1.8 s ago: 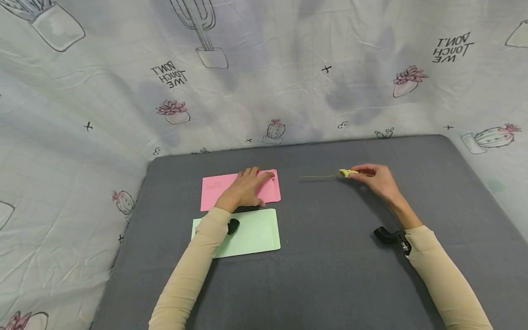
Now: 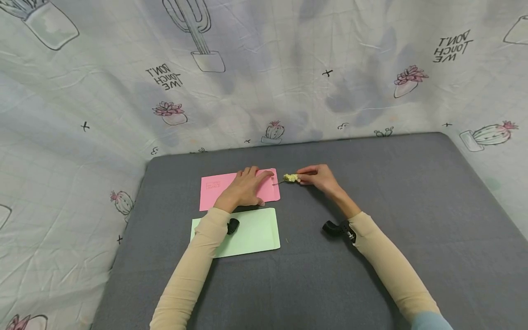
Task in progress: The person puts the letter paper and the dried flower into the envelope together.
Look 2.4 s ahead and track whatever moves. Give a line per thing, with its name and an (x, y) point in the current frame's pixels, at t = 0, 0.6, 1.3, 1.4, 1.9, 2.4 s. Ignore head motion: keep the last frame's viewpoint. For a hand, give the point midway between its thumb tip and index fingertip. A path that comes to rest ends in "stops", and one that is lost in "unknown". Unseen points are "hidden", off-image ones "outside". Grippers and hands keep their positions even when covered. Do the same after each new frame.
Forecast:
yellow dried flower with thin stem: (287, 178) (279, 185) (276, 184) (275, 182) hidden hidden
right hand: (296, 175) (287, 183) (277, 181) (275, 181) (272, 177) (315, 182)

